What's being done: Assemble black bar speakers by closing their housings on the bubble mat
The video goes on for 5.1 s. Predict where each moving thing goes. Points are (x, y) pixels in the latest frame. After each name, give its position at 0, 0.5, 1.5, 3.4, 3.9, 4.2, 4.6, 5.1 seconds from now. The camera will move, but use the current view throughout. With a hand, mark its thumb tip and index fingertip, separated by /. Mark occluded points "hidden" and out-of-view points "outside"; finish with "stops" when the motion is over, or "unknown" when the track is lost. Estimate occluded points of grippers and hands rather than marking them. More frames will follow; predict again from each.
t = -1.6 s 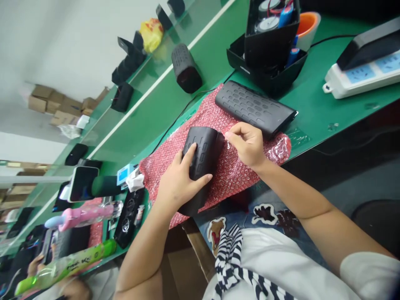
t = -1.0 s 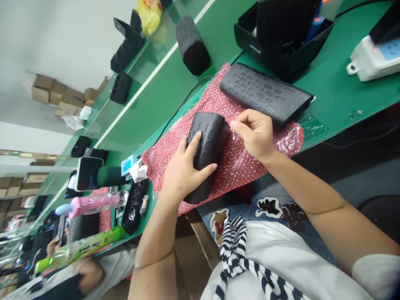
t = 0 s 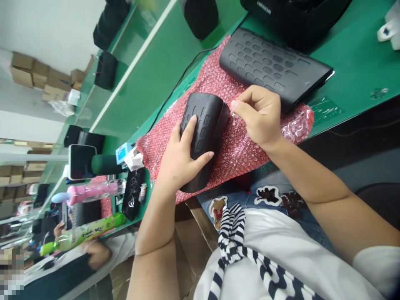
black bar speaker: (202, 139) (204, 137) (187, 137) hidden hidden hidden outside outside
left hand: (214, 154)/(198, 117) (219, 159)/(198, 118) (187, 150)/(176, 114) unknown
right hand: (230, 98)/(239, 113) (229, 102)/(240, 114) (218, 120)/(228, 128) unknown

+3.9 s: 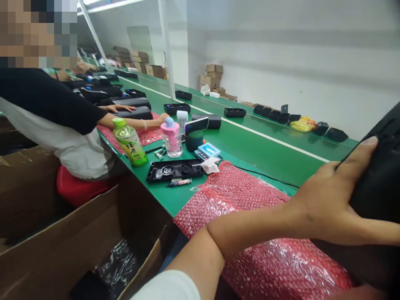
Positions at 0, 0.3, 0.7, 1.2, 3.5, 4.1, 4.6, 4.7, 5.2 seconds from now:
black bar speaker: hidden hidden (364, 175) (374, 181) (337, 151) (355, 182) (355, 187) (352, 186) (350, 186)

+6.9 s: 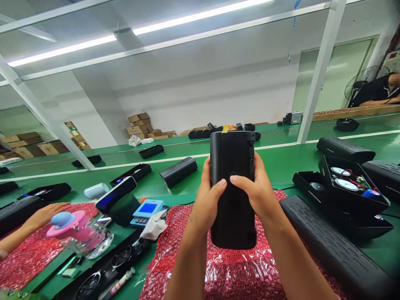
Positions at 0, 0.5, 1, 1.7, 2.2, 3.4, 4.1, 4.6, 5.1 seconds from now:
black bar speaker: (233, 189) (233, 189) (232, 188) (232, 188) (234, 187) (237, 186) (250, 191) (247, 189) (244, 187)
left hand: (225, 178)/(213, 156) (239, 189)/(214, 157) (239, 192)/(213, 156) (239, 191)/(210, 156) (242, 193)/(210, 156) (242, 196)/(213, 157) (266, 237)/(220, 160) unknown

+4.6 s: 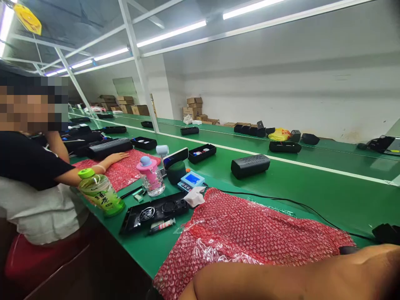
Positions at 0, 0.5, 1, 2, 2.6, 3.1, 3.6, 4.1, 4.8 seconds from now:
black bar speaker: (366, 215) (353, 209) (355, 210) (328, 158) (272, 163) (287, 158) (305, 161) (331, 164) (312, 166)

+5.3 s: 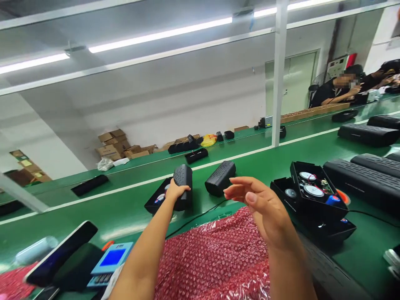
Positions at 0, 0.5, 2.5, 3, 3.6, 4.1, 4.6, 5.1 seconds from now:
black bar speaker: (182, 187) (165, 258) stops
open speaker housing with two drivers: (159, 198) (165, 192) hidden outside outside outside outside outside
black textured speaker cover: (322, 271) (322, 271) (324, 244) outside outside outside outside outside
left hand: (191, 186)/(177, 177) (182, 181)/(171, 182) unknown
right hand: (240, 193)/(229, 182) (241, 185)/(239, 175) (330, 224)/(289, 219) (327, 289)/(283, 267) (326, 299)/(271, 269) outside/(251, 259) outside outside

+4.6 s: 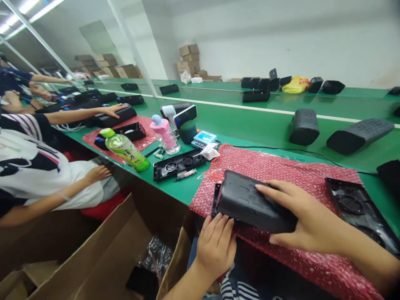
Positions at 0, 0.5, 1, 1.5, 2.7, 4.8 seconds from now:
open speaker housing with two drivers: (217, 200) (248, 221) (251, 222) (249, 221) (257, 220) (259, 205)
black textured speaker cover: (258, 202) (250, 204) (251, 203) (251, 202) (258, 203) (259, 190)
left hand: (229, 232)/(233, 221) (222, 223)/(206, 196) (223, 221)/(210, 196) (223, 221)/(214, 198) (250, 200)/(250, 188) (247, 198)/(249, 174)
right hand: (270, 235)/(255, 187) (260, 226)/(239, 194) (259, 226)/(238, 194) (258, 229)/(238, 194) (261, 186)/(257, 187) (254, 166)/(251, 177)

